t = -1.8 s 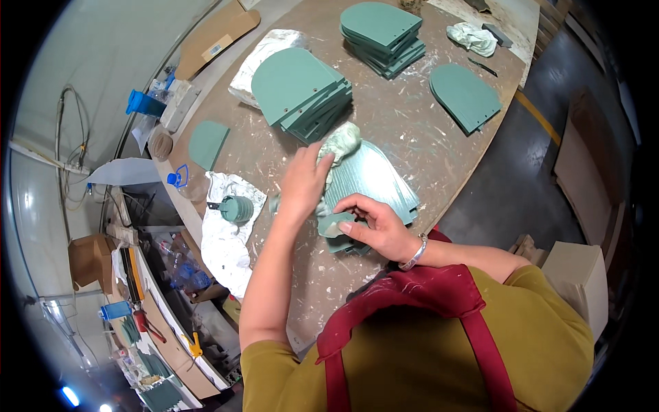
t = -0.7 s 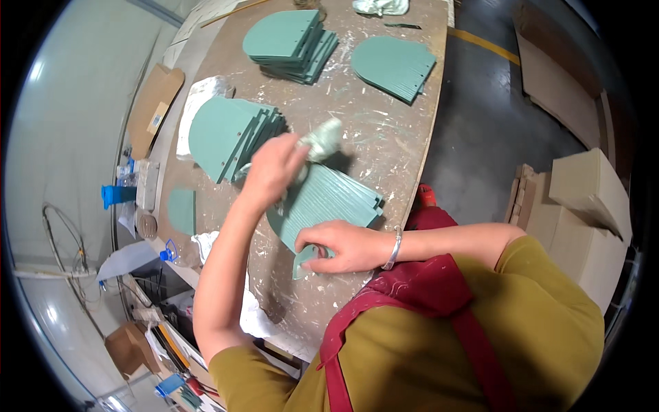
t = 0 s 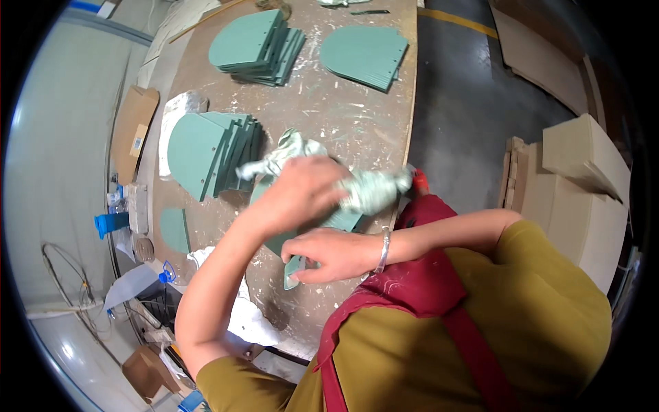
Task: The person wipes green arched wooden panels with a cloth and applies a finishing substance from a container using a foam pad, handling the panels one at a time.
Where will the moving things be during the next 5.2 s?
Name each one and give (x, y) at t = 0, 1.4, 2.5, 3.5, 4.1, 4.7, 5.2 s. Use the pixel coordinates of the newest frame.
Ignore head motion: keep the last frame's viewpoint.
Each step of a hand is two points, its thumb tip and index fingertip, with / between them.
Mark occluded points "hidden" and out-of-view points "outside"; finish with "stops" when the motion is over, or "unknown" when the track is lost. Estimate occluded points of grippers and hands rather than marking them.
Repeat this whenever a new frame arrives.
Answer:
green-stained wiping cloth: (327, 173) (255, 251) hidden (287, 277) stops
small green foam pad: (293, 271) (320, 203) (301, 122) (255, 146) (258, 185) (261, 219) (253, 197)
green arched wooden panel: (307, 218) (307, 218) (267, 235) (316, 198) (311, 190) (314, 197) (315, 195)
left hand: (339, 188)/(341, 176) (239, 253)/(236, 243) (289, 257)/(280, 265) (370, 206)/(334, 194) (382, 173)/(328, 162) (379, 174)/(330, 165) (356, 180)/(314, 164)
right hand: (298, 279)/(293, 262) (323, 210)/(309, 197) (308, 103)/(302, 116) (260, 141)/(254, 147) (302, 256)/(291, 260) (264, 219)/(255, 220) (255, 197)/(246, 195)

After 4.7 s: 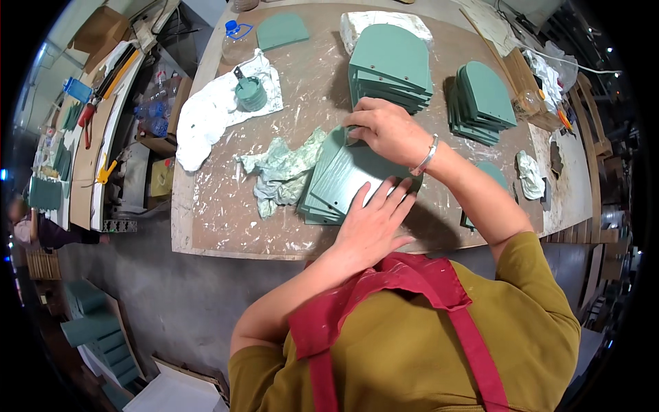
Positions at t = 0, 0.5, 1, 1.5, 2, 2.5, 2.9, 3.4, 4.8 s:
small green foam pad: (350, 135) (368, 123) (387, 119) (428, 134) (428, 166) (413, 228) (411, 214) (424, 218) (431, 168)
green arched wooden panel: (362, 178) (367, 176) (371, 179) (378, 178) (379, 176) (380, 178) (382, 180) (383, 180) (384, 175)
left hand: (410, 237)/(411, 193) (400, 219)/(409, 179) (397, 216)/(406, 181) (395, 214)/(406, 181) (387, 200)/(396, 172) (385, 191)/(395, 168) (384, 190)/(394, 167) (385, 190)/(395, 166) (376, 192)/(391, 169)
right hand: (352, 138)/(346, 128) (369, 125)/(367, 115) (386, 121)/(389, 113) (421, 133)/(426, 129) (433, 168)/(437, 164) (418, 230)/(424, 218) (410, 225)/(418, 211) (421, 232)/(432, 215) (438, 177)/(440, 157)

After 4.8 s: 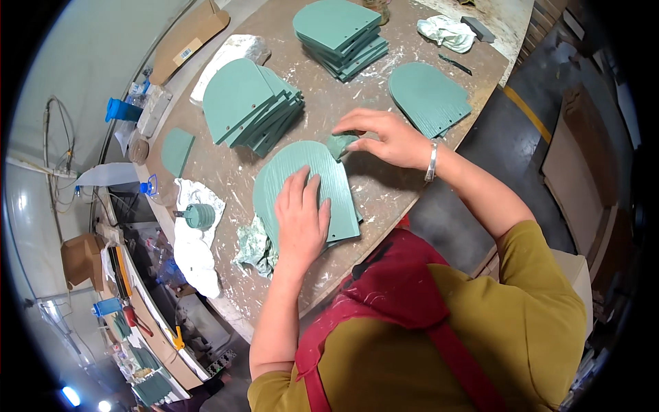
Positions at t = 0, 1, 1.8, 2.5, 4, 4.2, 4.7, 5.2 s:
green-stained wiping cloth: (255, 248) (255, 248) (255, 248) (255, 248) (276, 213) (257, 206) (260, 188) (262, 160)
small green foam pad: (340, 145) (362, 250) (302, 266) (376, 205) (286, 197) (286, 206) (278, 241) (279, 243)
green arched wooden panel: (309, 194) (317, 205) (323, 203) (310, 200) stops
left hand: (324, 203)/(316, 178) (324, 215)/(322, 171) (324, 218)/(326, 169) (257, 247)/(244, 227) (272, 228)/(259, 208) (258, 217)/(251, 203) (256, 195)/(243, 182) (259, 163)/(256, 148)
right hand: (353, 144)/(337, 130) (367, 259)/(369, 242) (311, 277)/(306, 268) (382, 210)/(381, 196) (298, 190)/(290, 187) (296, 205)/(290, 200) (280, 239)/(281, 233) (274, 251)/(280, 239)

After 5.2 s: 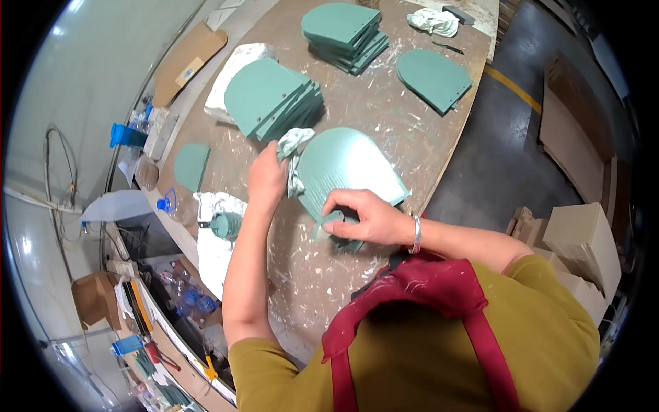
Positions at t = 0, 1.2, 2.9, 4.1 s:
green-stained wiping cloth: (293, 152) (390, 147) (290, 200) (290, 200)
small green foam pad: (329, 224) (323, 233) (408, 124) (457, 41)
green arched wooden panel: (348, 175) (348, 175) (340, 193) (324, 202)
left hand: (289, 157)/(283, 144) (387, 157)/(387, 145) (359, 215)/(339, 196) (272, 220)/(249, 207)
right hand: (327, 232)/(329, 220) (317, 244)/(321, 224) (416, 113)/(405, 118) (465, 40)/(460, 42)

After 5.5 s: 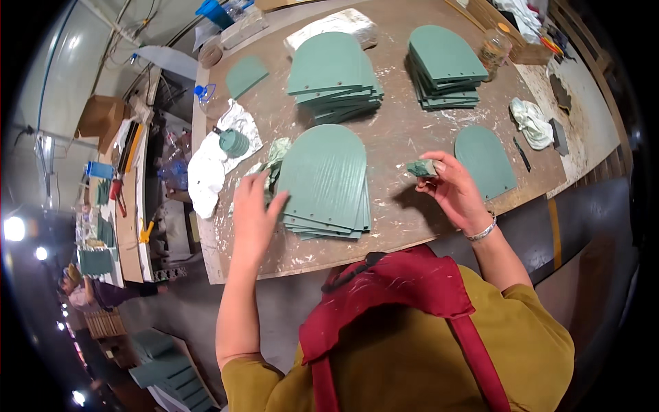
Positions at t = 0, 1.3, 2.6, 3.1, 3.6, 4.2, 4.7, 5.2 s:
small green foam pad: (420, 168) (282, 171) (302, 136) (327, 119) (348, 118) (381, 156) (370, 191) (359, 235)
green arched wooden panel: (323, 176) (330, 189) (320, 183) (321, 175) (318, 173) (325, 173) stops
left hand: (285, 195)/(273, 175) (367, 209)/(351, 173) (363, 210)/(349, 175) (362, 211)/(348, 174) (342, 186)/(336, 156) (337, 186)/(334, 157) (333, 185)/(330, 155) (332, 181)/(331, 153)
right hand: (439, 162)/(423, 157) (288, 168)/(279, 171) (306, 132)/(304, 124) (327, 118)/(327, 112) (347, 118)/(349, 112) (388, 154)/(386, 144) (374, 200)/(373, 183) (364, 244)/(365, 228)

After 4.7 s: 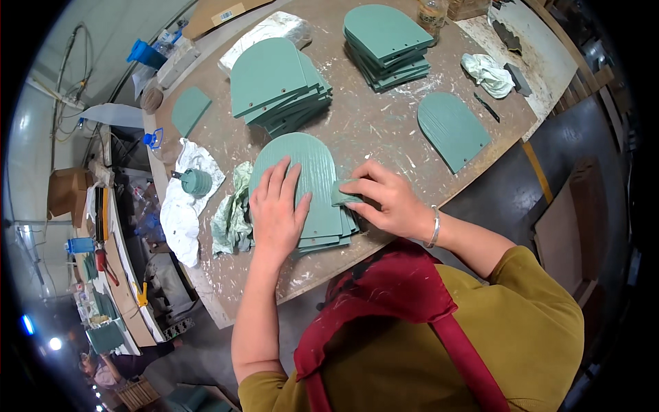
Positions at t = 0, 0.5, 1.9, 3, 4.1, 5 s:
green-stained wiping cloth: (232, 214) (232, 214) (232, 214) (232, 214) (294, 219) (246, 220)
small green foam pad: (345, 193) (348, 240) (338, 239) (391, 227) (315, 160) (289, 187)
green arched wooden panel: (295, 187) (296, 197) (272, 223) (258, 222) stops
left hand: (305, 197)/(294, 167) (304, 193)/(294, 165) (301, 180)/(301, 147) (253, 182)/(249, 153) (300, 261)/(310, 242) (251, 220)/(248, 202)
right hand: (352, 201)/(346, 184) (356, 248)/(351, 232) (337, 252)/(339, 236) (385, 236)/(394, 220) (330, 157)/(322, 152) (301, 185)/(292, 177)

